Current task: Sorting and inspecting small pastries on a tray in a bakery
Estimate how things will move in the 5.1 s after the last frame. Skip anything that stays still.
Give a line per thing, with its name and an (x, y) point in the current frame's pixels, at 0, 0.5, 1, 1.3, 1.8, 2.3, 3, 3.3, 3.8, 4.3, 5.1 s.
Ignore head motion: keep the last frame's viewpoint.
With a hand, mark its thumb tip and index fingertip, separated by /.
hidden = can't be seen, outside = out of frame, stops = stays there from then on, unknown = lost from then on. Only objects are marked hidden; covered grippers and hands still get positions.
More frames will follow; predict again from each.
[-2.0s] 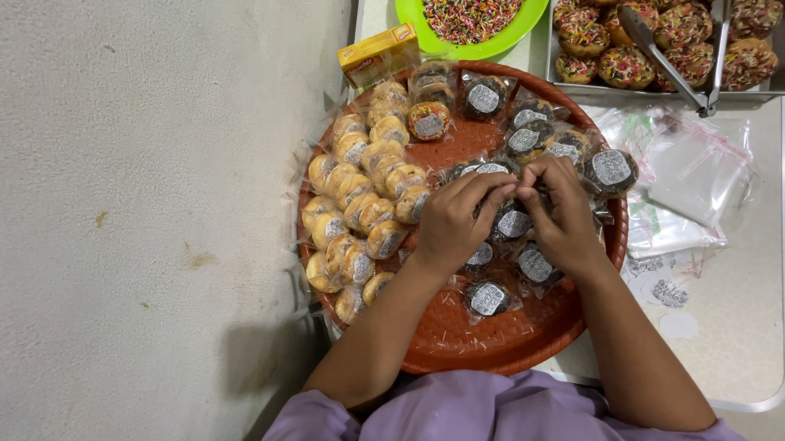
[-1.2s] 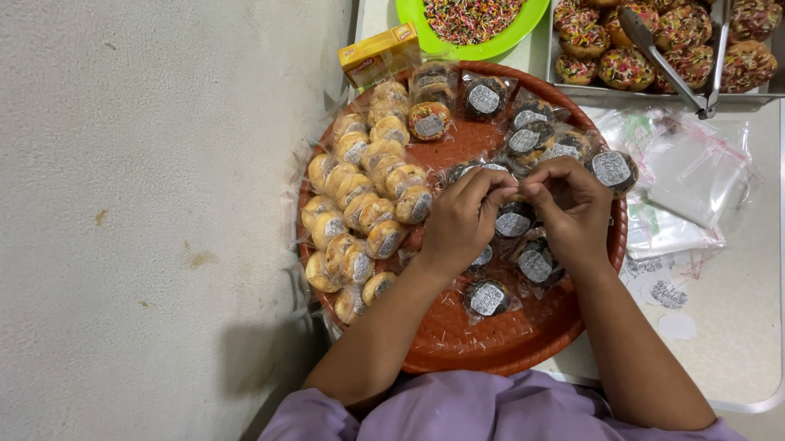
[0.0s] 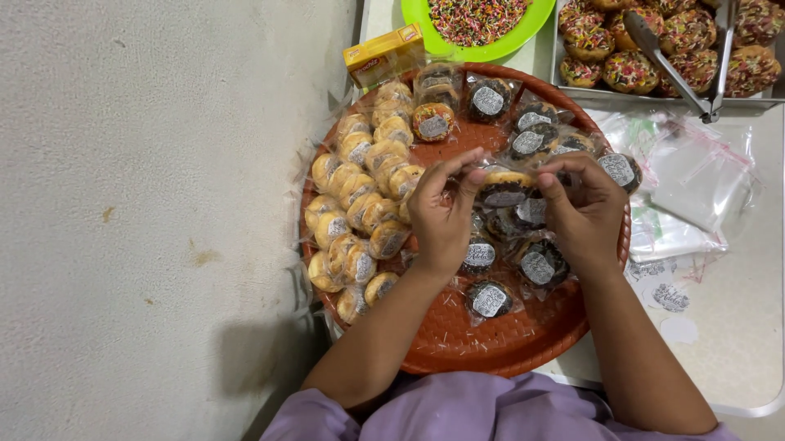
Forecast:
wrapped chocolate donut with label: (505, 190) (509, 187) (514, 183) (515, 182) (519, 181) (518, 179) (512, 168) (516, 165) (517, 168) (522, 171) (546, 199)
left hand: (480, 169)/(482, 159) (483, 170)/(482, 171) (484, 169)/(484, 173) (485, 170)/(486, 173) (485, 172)/(486, 176) (491, 176)/(488, 185) (485, 173)/(483, 190) (482, 175)/(482, 194) (483, 173)/(483, 197) (487, 179)/(479, 202) (513, 209)/(529, 204)
right hand: (541, 169)/(541, 169) (545, 173)/(545, 171) (546, 176)/(546, 174) (547, 177)/(546, 176) (558, 176)/(553, 180) (552, 173)/(546, 182) (557, 174)/(549, 182) (555, 175)/(547, 184) (552, 175)/(546, 187) (554, 176)/(549, 193) (585, 172)/(534, 168)

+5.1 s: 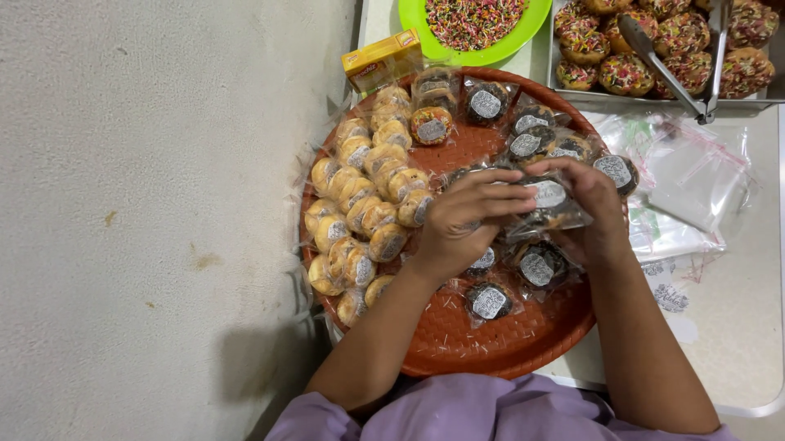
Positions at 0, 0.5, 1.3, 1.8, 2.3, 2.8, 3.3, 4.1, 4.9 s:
wrapped chocolate donut with label: (543, 198) (516, 193) (529, 85) (477, 114) (482, 123) stops
wrapped rainbow sprinkle donut: (432, 126) (432, 126) (432, 126) (432, 126) (427, 129) (495, 186) (515, 204) (517, 215) (514, 216)
left hand: (511, 209)/(527, 204) (494, 183)/(494, 172) (491, 199)/(506, 193) (509, 219)/(527, 217) (492, 207)/(504, 194) (471, 182)/(463, 140) (512, 204)/(512, 167) (501, 191)/(502, 180) (502, 195)/(500, 184)
right hand: (582, 172)/(532, 169) (530, 193)/(533, 161) (540, 84)/(548, 65) (480, 111)/(492, 99) (449, 104)/(447, 102) (504, 168)/(500, 164) (558, 170)/(553, 173) (533, 170)/(529, 161) (517, 198)/(512, 183)

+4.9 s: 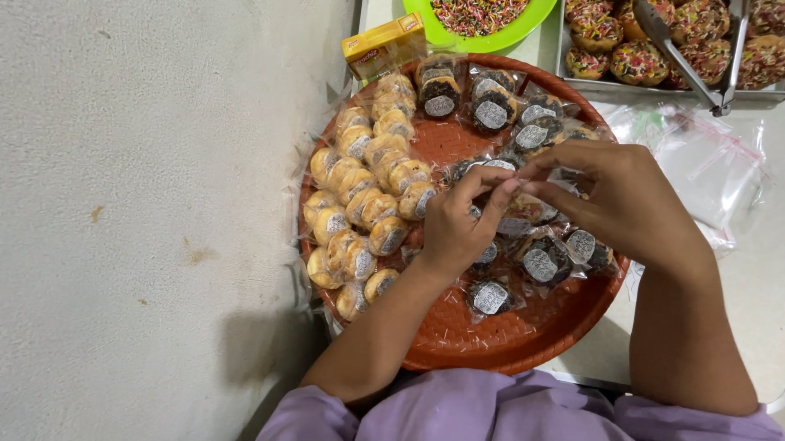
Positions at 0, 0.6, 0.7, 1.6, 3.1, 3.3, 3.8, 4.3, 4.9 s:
wrapped rainbow sprinkle donut: (522, 212) (512, 215) (512, 215) (509, 217) (504, 208) (506, 208) (507, 209) (500, 189) (499, 188)
left hand: (511, 190)/(509, 178) (513, 196)/(504, 177) (513, 196)/(506, 177) (505, 190)/(506, 177) (485, 177)/(485, 175) (487, 178)/(485, 174) (492, 178)/(489, 173) (470, 168)/(470, 166) (466, 168)/(466, 166)
right hand: (527, 193)/(522, 177) (512, 207)/(518, 196) (512, 203)/(521, 199) (522, 183)/(518, 175) (632, 76)/(631, 87) (611, 89)/(599, 100) (584, 104)/(586, 115) (578, 105)/(578, 114) (575, 109)/(565, 122)

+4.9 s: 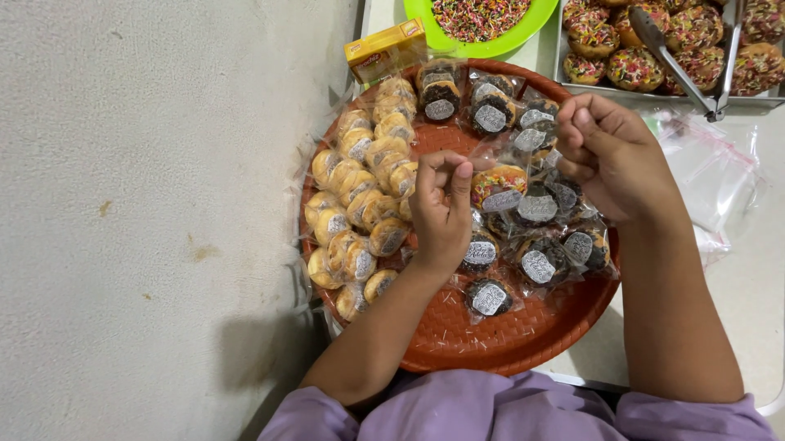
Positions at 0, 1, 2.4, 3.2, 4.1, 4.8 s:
wrapped rainbow sprinkle donut: (499, 189) (511, 171) (509, 162) (506, 156) (499, 144) (500, 162)
left hand: (467, 169)/(467, 167) (481, 170)/(473, 158) (480, 166)/(479, 155) (477, 161)/(479, 161) (473, 164)/(469, 169) (496, 174)/(448, 124)
right hand: (574, 112)/(564, 125) (530, 137)/(534, 141) (535, 143)/(537, 153) (535, 141)/(539, 153) (533, 140)/(537, 158) (526, 162)/(540, 174)

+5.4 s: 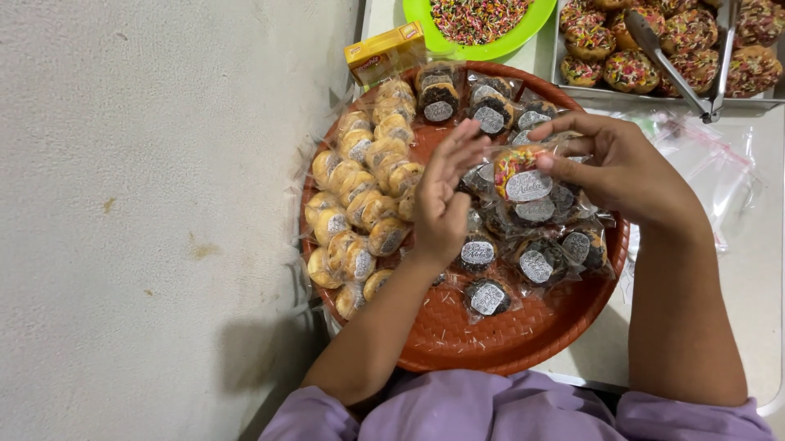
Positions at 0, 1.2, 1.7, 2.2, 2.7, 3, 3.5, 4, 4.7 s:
wrapped rainbow sprinkle donut: (524, 176) (516, 198) (475, 120) (475, 130) stops
wrapped chocolate donut with label: (438, 103) (438, 103) (438, 103) (438, 103) (436, 100) (475, 123) (511, 193) (522, 200) (530, 217)
left hand: (469, 188)/(470, 127) (486, 179)/(492, 169) (518, 231)/(521, 234) (531, 242)/(526, 244) (511, 224)/(518, 220) (464, 171)/(424, 134) (511, 186)/(513, 164) (512, 184)/(515, 168) (529, 197)/(531, 167)
right hand: (536, 166)/(528, 143) (533, 201)/(527, 169) (482, 123)/(487, 108) (461, 93)/(471, 71) (461, 71)/(450, 77) (494, 99)/(492, 97) (552, 140)/(540, 134) (542, 166)/(547, 168) (544, 183)/(540, 181)

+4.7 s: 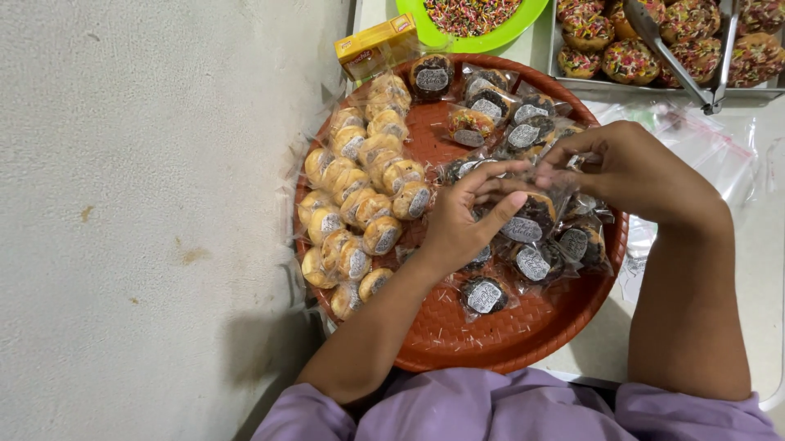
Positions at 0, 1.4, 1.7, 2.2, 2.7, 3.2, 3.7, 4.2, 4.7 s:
empty clear plastic bag: (694, 179) (694, 179) (692, 177) (689, 183) (684, 187) (684, 195) (680, 197) (683, 202) (682, 187)
right hand: (540, 183)/(536, 180) (646, 155)/(660, 123) (658, 157)/(684, 137) (699, 164)/(695, 157) (685, 167)/(666, 165) (651, 190)/(667, 185) (690, 210)/(684, 182) (670, 214)/(695, 186) (683, 175)/(686, 159)

